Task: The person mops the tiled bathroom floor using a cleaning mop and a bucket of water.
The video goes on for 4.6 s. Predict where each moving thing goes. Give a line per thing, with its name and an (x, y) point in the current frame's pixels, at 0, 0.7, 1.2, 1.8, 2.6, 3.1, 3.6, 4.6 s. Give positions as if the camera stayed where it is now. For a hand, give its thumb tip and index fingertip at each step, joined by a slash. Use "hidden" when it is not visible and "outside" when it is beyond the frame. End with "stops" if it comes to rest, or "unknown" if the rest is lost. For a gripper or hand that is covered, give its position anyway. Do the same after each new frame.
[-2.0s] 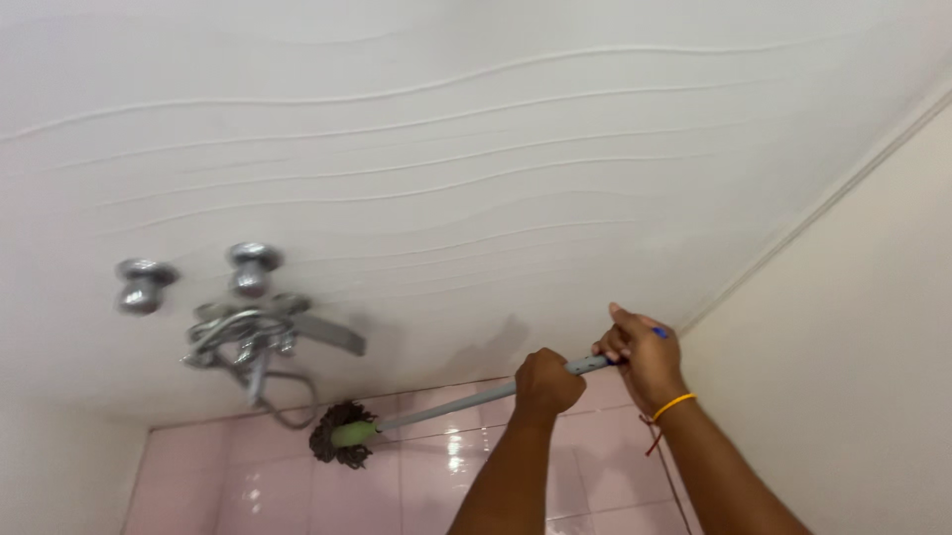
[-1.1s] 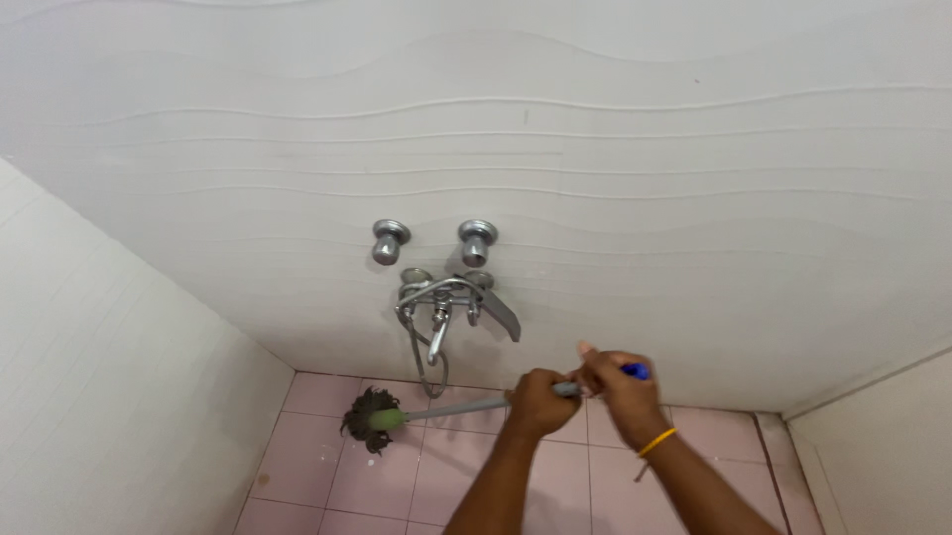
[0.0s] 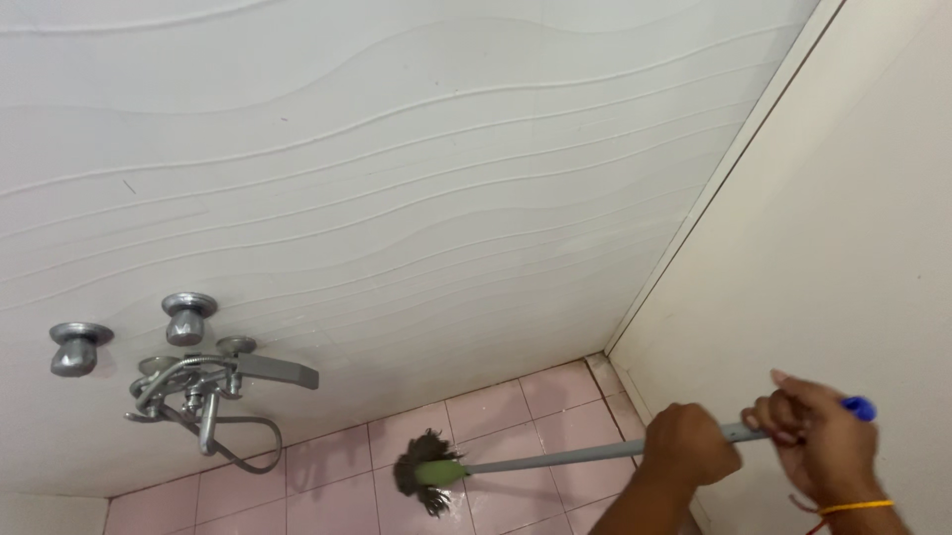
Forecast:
string mop with grey handle and green head cap: (588, 453) (334, 471) (169, 516) (122, 524) (499, 376) (523, 378) (470, 405) (249, 487)
left hand: (721, 454)/(705, 456) (441, 414)/(434, 426) (299, 448)/(294, 459) (251, 444)/(242, 453) (611, 338)/(593, 354) (634, 363)/(616, 372) (570, 397)/(555, 400) (358, 470)/(351, 468)
right hand: (783, 373)/(814, 414) (428, 352)/(453, 384) (230, 424)/(257, 446) (185, 405)/(192, 452) (634, 230)/(648, 275) (688, 250)/(699, 291) (619, 296)/(630, 334) (339, 411)/(353, 450)

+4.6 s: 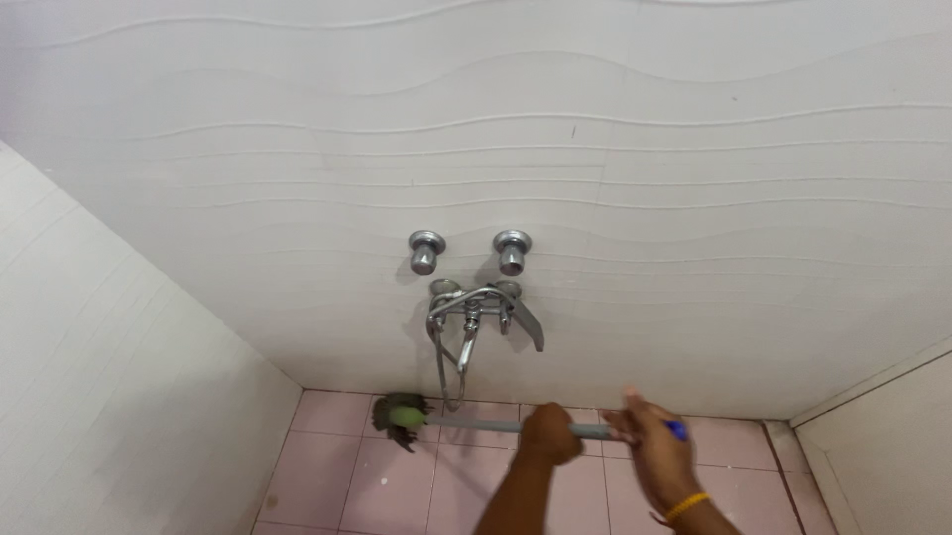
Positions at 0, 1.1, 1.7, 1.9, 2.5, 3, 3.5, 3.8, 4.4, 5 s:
string mop with grey handle and green head cap: (500, 425) (666, 492) outside outside (614, 508) (464, 441) (474, 435) (589, 486) outside (694, 519)
left hand: (576, 447)/(568, 443) (707, 472)/(688, 480) outside outside (705, 532)/(686, 531) (539, 457)/(532, 461) (565, 440)/(539, 437) (699, 497)/(672, 502) outside outside/(798, 533)
right hand: (628, 388)/(640, 428) (882, 473)/(833, 480) outside outside (858, 502)/outside (602, 426)/(577, 416) (563, 447)/(560, 438) (729, 489)/(746, 521) outside (903, 512)/outside

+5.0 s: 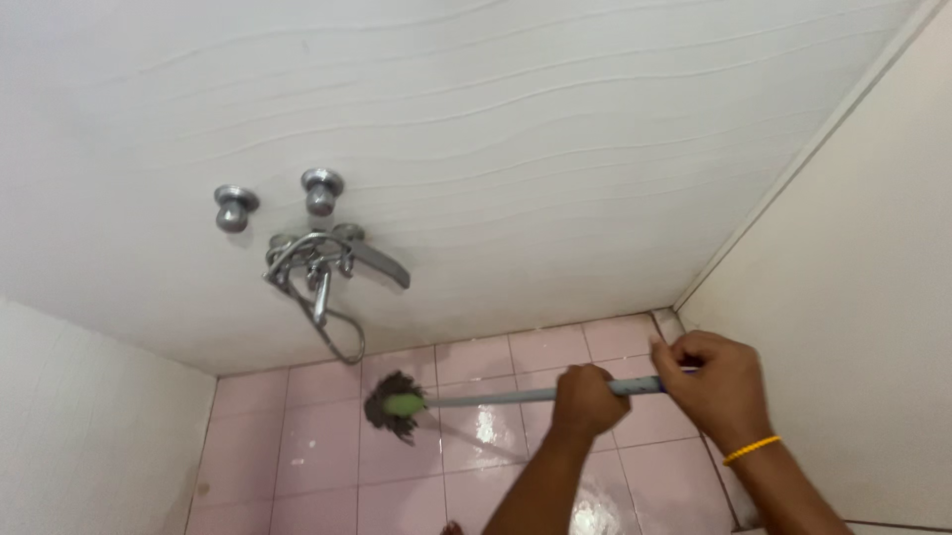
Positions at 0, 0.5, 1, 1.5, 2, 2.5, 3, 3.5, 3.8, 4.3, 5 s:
string mop with grey handle and green head cap: (518, 397) (342, 364) (292, 363) (376, 371) (624, 393) (676, 395) (536, 366) (467, 339) (479, 346) (652, 411) (682, 432)
left hand: (624, 391)/(617, 390) (444, 359)/(433, 362) (390, 365)/(384, 358) (475, 360)/(469, 365) (779, 414)/(744, 415) (804, 404)/(793, 405) (640, 383)/(640, 382) (582, 331)/(565, 339) (593, 348)/(581, 352) (813, 428)/(792, 427) (832, 483)/(815, 486)
right hand: (652, 343)/(674, 368) (420, 355)/(436, 353) (345, 344)/(369, 346) (453, 337)/(472, 345) (808, 322)/(820, 359) (885, 318)/(902, 364) (672, 341)/(688, 365) (567, 255)/(586, 285) (603, 269)/(617, 314) outside outside

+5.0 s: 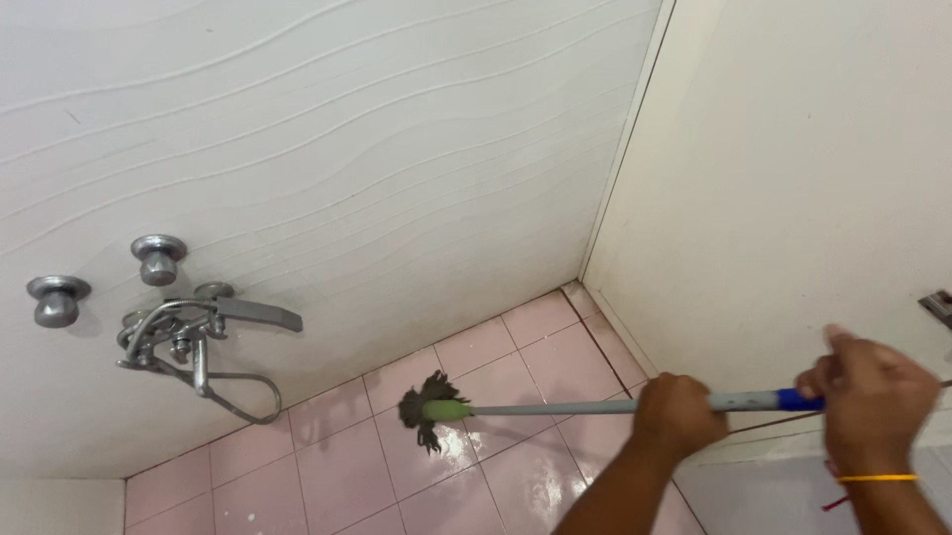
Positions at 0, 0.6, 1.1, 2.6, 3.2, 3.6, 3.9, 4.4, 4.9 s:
string mop with grey handle and green head cap: (583, 407) (462, 374) (422, 364) (129, 486) (441, 386) (585, 354) (589, 355) (577, 370) (598, 443)
left hand: (713, 414)/(703, 420) (565, 368)/(553, 373) (529, 338)/(515, 339) (264, 425)/(243, 453) (542, 343)/(538, 353) (676, 349)/(671, 354) (695, 360)/(674, 369) (684, 406)/(673, 405) outside
right hand: (834, 332)/(827, 380) (603, 287)/(610, 328) (542, 244)/(552, 275) (183, 402)/(221, 431) (565, 269)/(585, 325) (757, 266)/(765, 331) (777, 282)/(780, 339) (794, 354)/(789, 429) outside

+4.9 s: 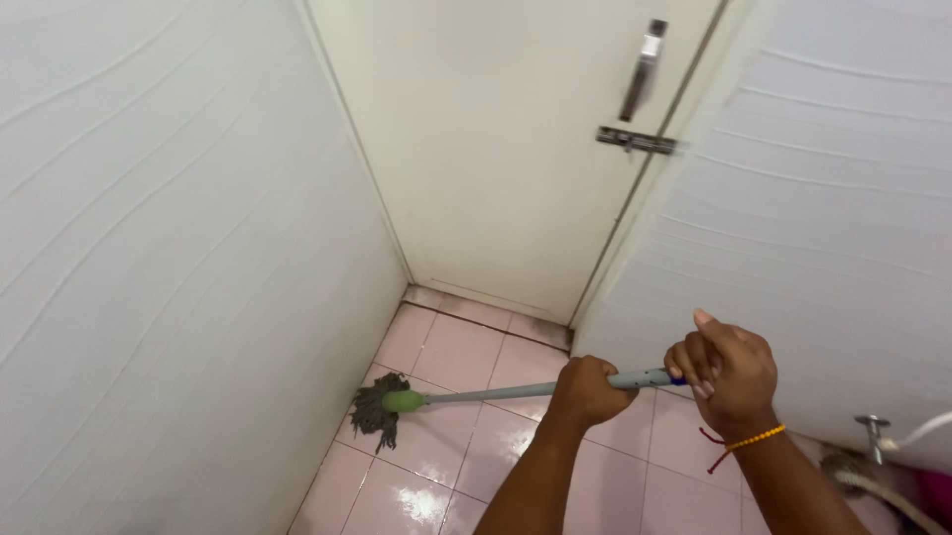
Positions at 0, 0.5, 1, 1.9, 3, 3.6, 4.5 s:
string mop with grey handle and green head cap: (515, 392) (725, 457) outside (575, 427) outside outside (517, 448)
left hand: (637, 389)/(616, 400) (861, 479)/(836, 478) outside (655, 452)/(649, 461) outside outside (628, 455)/(610, 457)
right hand: (708, 312)/(729, 370) outside outside (782, 415)/(794, 474) outside outside (709, 396)/(720, 454)

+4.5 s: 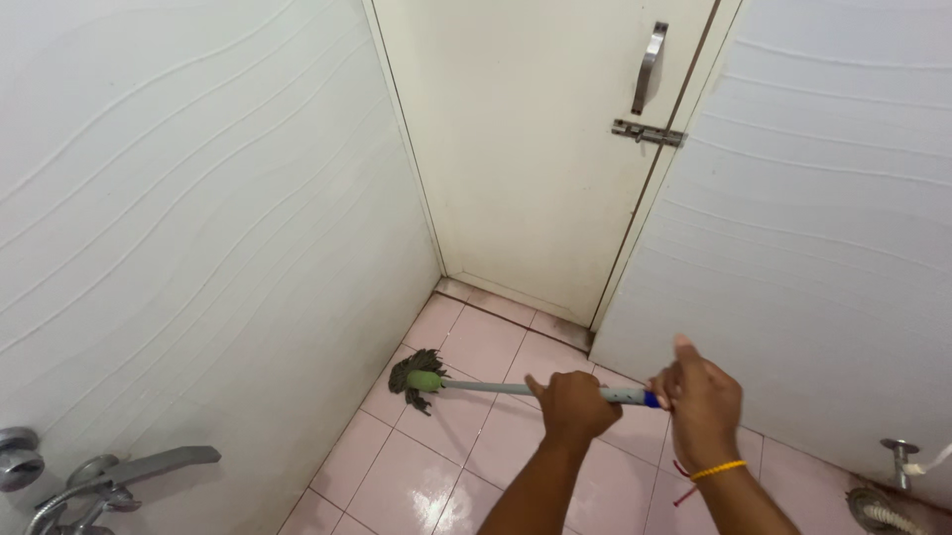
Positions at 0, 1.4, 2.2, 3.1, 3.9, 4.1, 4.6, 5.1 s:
string mop with grey handle and green head cap: (509, 388) (934, 514) (535, 327) (933, 507) (951, 512) (815, 437) (592, 351) (605, 363)
left hand: (614, 410)/(597, 411) outside (627, 376)/(590, 380) outside outside outside/(946, 529) (684, 399)/(671, 397) (688, 403)/(669, 407)
right hand: (684, 340)/(688, 389) outside (642, 343)/(632, 376) outside outside outside (775, 352)/(777, 388) (775, 362)/(786, 412)

